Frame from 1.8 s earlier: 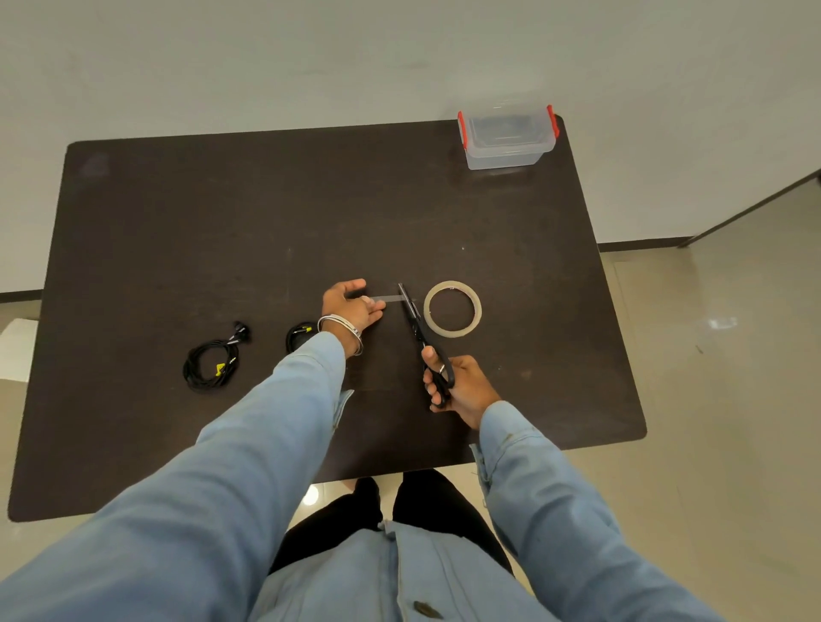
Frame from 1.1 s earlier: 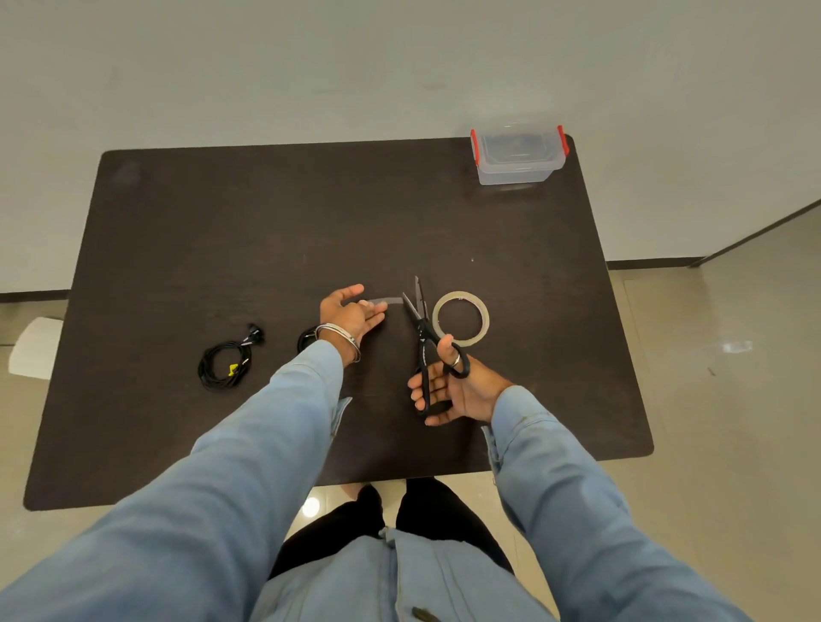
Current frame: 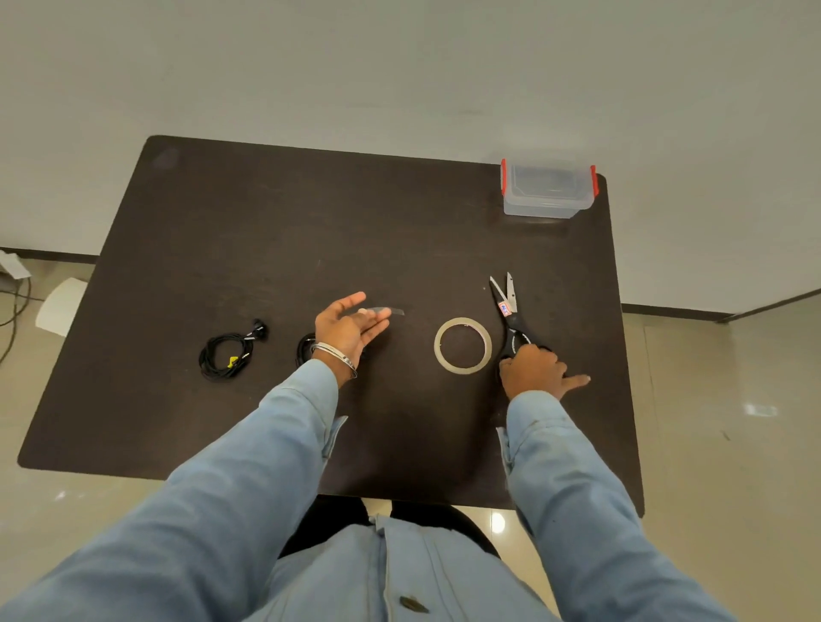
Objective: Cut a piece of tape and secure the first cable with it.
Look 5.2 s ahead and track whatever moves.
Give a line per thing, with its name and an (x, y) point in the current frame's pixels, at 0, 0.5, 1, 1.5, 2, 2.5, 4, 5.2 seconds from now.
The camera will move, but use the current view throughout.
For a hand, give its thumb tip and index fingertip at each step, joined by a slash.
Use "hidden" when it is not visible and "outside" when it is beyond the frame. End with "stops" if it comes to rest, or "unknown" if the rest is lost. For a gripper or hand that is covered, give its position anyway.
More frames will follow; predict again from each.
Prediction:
coiled black earphone cable: (309, 349) (309, 349) (309, 349) (309, 349) (306, 347) (313, 335) (326, 263) (282, 254)
strip of clear tape: (387, 312) (348, 303) (296, 316) (321, 306) (325, 294) (353, 286) (372, 281) (289, 242)
left hand: (369, 317)/(365, 299) (327, 313)/(326, 293) (260, 331)/(266, 322) (297, 329)/(296, 320) (309, 355)/(294, 343) (314, 338)/(309, 334) (317, 275)/(324, 261) (290, 231)/(295, 249)
right hand: (510, 364)/(517, 372) (359, 308)/(356, 334) (314, 305)/(310, 303) (332, 313)/(336, 287) (321, 349)/(336, 287) (330, 330)/(366, 282) (340, 275)/(386, 274) (298, 234)/(291, 228)

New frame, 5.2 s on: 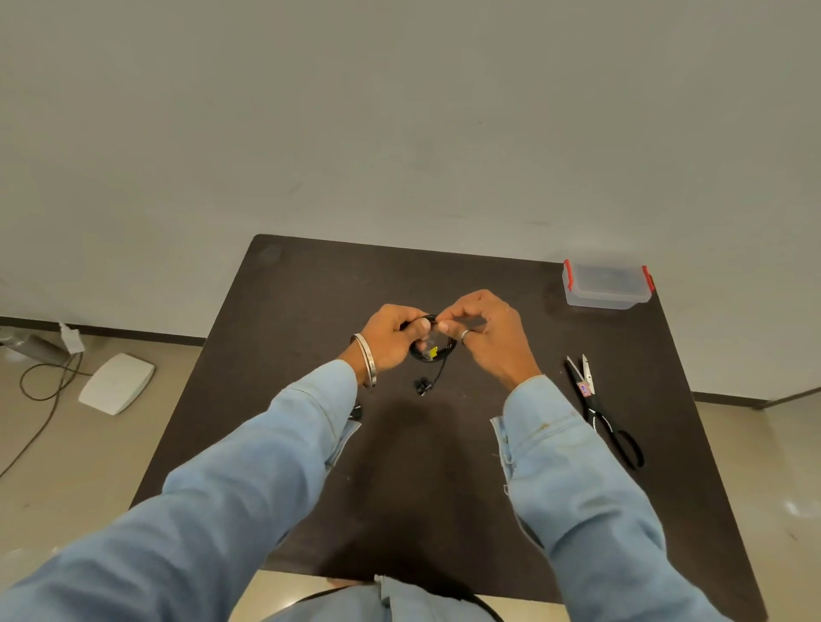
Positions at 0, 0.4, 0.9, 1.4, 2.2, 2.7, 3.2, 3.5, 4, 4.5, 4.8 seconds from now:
coiled black earphone cable: (432, 341) (438, 345) (442, 346) (447, 348) (454, 352) (459, 354) (452, 358) (454, 359) (457, 359) (460, 365) (454, 373)
strip of clear tape: (434, 331) (441, 332) (446, 331) (451, 331) (454, 343) (454, 343) (454, 344) (452, 346) (460, 346) stops
left hand: (424, 321)/(433, 337) (432, 326)/(442, 340) (433, 326)/(447, 335) (436, 331)/(441, 315) (444, 330)/(444, 332) (453, 335)/(452, 332) (449, 332)/(458, 322) (444, 332)/(454, 322) (450, 331)/(458, 323) (456, 341)/(461, 337) (453, 348)/(451, 353)
right hand: (441, 324)/(437, 320) (451, 321)/(446, 313) (452, 330)/(467, 312) (459, 339)/(462, 321) (465, 343)/(460, 324) (464, 344)/(457, 338) (480, 331)/(456, 342) (475, 367)/(459, 346) (470, 358)/(456, 342) (481, 339)/(472, 326) (483, 346)/(464, 331)

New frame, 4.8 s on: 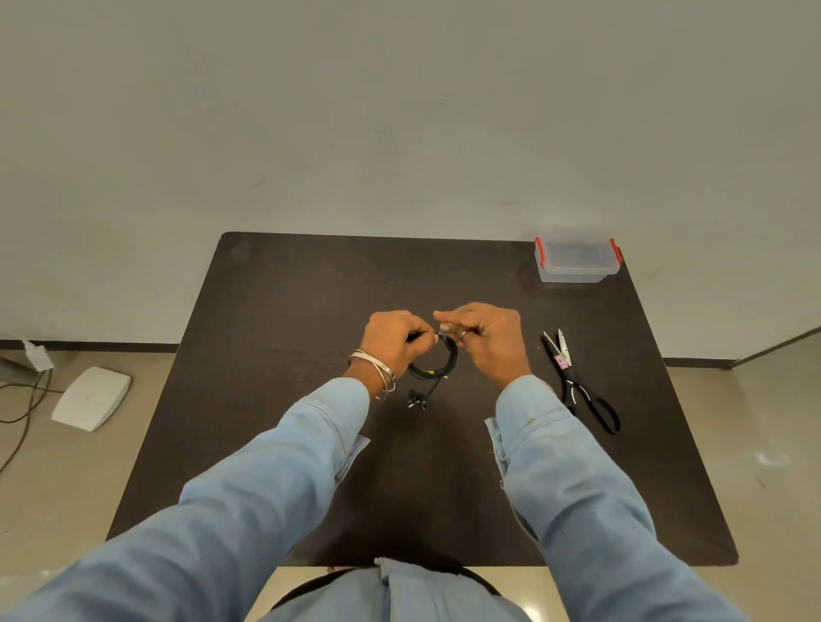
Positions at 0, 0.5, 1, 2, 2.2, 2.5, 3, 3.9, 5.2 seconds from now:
coiled black earphone cable: (432, 355) (423, 353) (418, 355) (412, 343) (413, 342) (418, 341) (422, 345) (404, 359) (387, 387)
strip of clear tape: (443, 328) (433, 324) hidden hidden hidden (422, 317) (428, 329) hidden hidden
left hand: (429, 331)/(428, 337) (419, 326)/(418, 327) (412, 326)/(411, 328) (408, 316)/(411, 314) (407, 318)/(410, 315) (409, 318)/(414, 326) (412, 327)/(416, 319) (396, 340)/(401, 333) (377, 368)/(380, 370)
right hand: (459, 327)/(439, 314) (439, 340)/(444, 291) (428, 334)/(434, 291) (418, 330)/(414, 313) (423, 328)/(418, 313) (431, 326)/(431, 321) (421, 344)/(436, 303) (414, 341)/(419, 322) (389, 374)/(388, 362)

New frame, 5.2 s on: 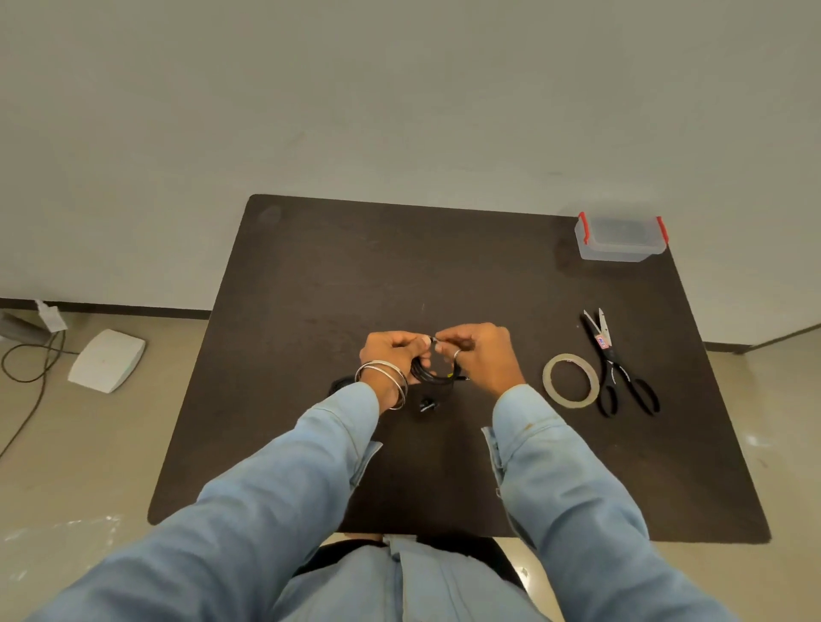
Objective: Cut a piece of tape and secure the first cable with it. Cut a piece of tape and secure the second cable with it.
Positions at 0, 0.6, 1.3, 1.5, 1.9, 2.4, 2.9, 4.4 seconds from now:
roll of clear tape: (571, 381) (571, 381) (571, 381) (571, 381) (572, 381) (577, 376) (572, 369) (561, 347)
coiled black earphone cable: (436, 362) (444, 366) (463, 376) stops
left hand: (426, 342)/(430, 344) (427, 392)/(424, 373) (434, 383)/(435, 378) (451, 369)/(458, 363) (521, 394)/(519, 380) (553, 382)/(549, 366) (542, 372)/(539, 373) (495, 337)/(504, 341)
right hand: (440, 349)/(437, 336) (455, 364)/(455, 342) (474, 367)/(464, 344) (533, 352)/(526, 338) (561, 408)/(561, 390) (566, 396)/(564, 387) (580, 387)/(576, 380) (560, 333)/(553, 339)

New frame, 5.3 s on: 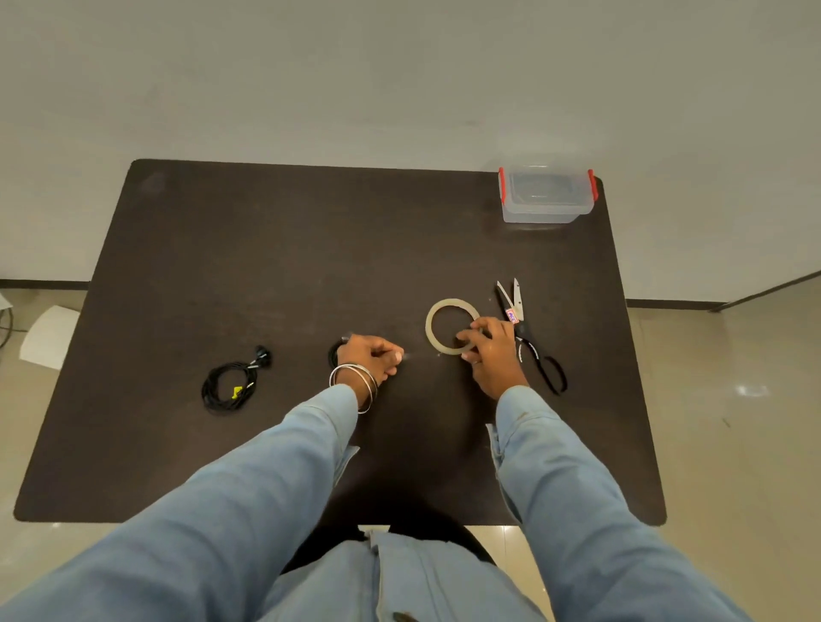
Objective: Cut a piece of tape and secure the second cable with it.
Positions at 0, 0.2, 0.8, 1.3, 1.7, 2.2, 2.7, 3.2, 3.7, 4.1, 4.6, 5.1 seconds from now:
black-handled scissors: (521, 333) (523, 334) (501, 346) (491, 360) (471, 358) (471, 359) (475, 356) (532, 346) (519, 343) stops
strip of clear tape: (414, 355) (413, 356) (412, 355) (415, 345) (417, 339) (421, 339) (412, 336) (399, 329) (341, 343) (277, 346) (234, 345) (263, 332)
left hand: (396, 354)/(402, 353) (396, 356)/(401, 355) (397, 353)/(401, 352) (396, 336)/(407, 338) (401, 331)/(409, 332) (411, 330)/(416, 331) (393, 327)/(400, 330) (387, 334)/(400, 335) (346, 354)/(366, 336) (274, 352)/(291, 338) (224, 351)/(230, 347) (188, 365)/(190, 360)
right hand: (473, 357)/(462, 345) (513, 351)/(531, 347) (503, 377)/(517, 384) (513, 382)/(531, 335) (495, 371)/(506, 334) (500, 364)/(508, 340) (485, 394)/(516, 349) (528, 378)/(564, 373) (435, 334)/(440, 345) (286, 339)/(288, 345) (237, 336)/(242, 337) (251, 323)/(252, 324)

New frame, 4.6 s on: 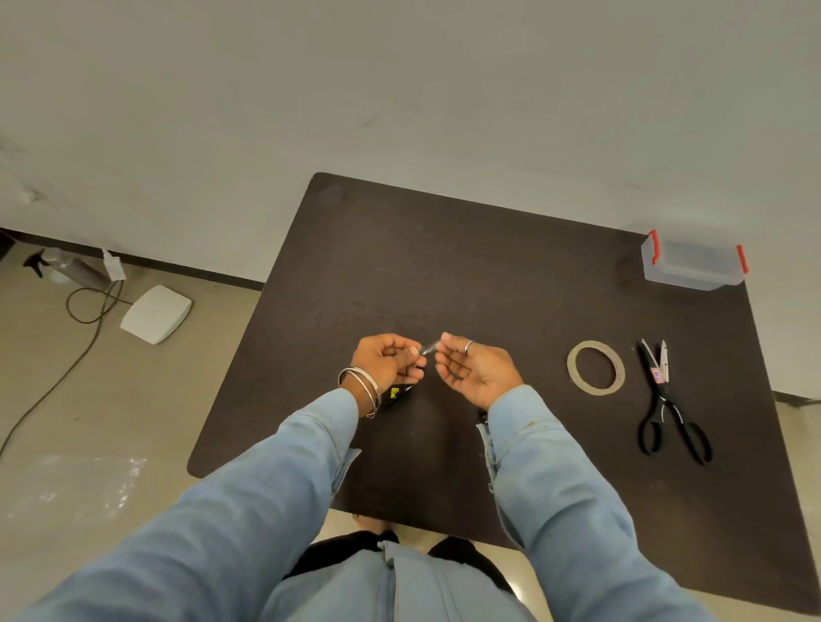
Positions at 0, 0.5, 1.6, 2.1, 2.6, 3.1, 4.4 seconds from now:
coiled black earphone cable: (395, 389) (395, 389) (429, 363) (478, 357) (492, 356) (490, 337) (513, 324)
strip of clear tape: (428, 349) (448, 341) (442, 321) (485, 317) (494, 309) (496, 302) hidden
left hand: (415, 353)/(420, 350) (366, 360)/(363, 355) (425, 345)/(432, 339) (478, 331)/(481, 326) (492, 328)/(494, 326) (485, 308)/(485, 305) (511, 307)/(514, 293)
right hand: (437, 340)/(439, 343) (439, 331)/(439, 333) (441, 319)/(445, 321) (487, 328)/(484, 320) (499, 333)/(491, 319) (512, 306)/(500, 299) (523, 312)/(514, 307)

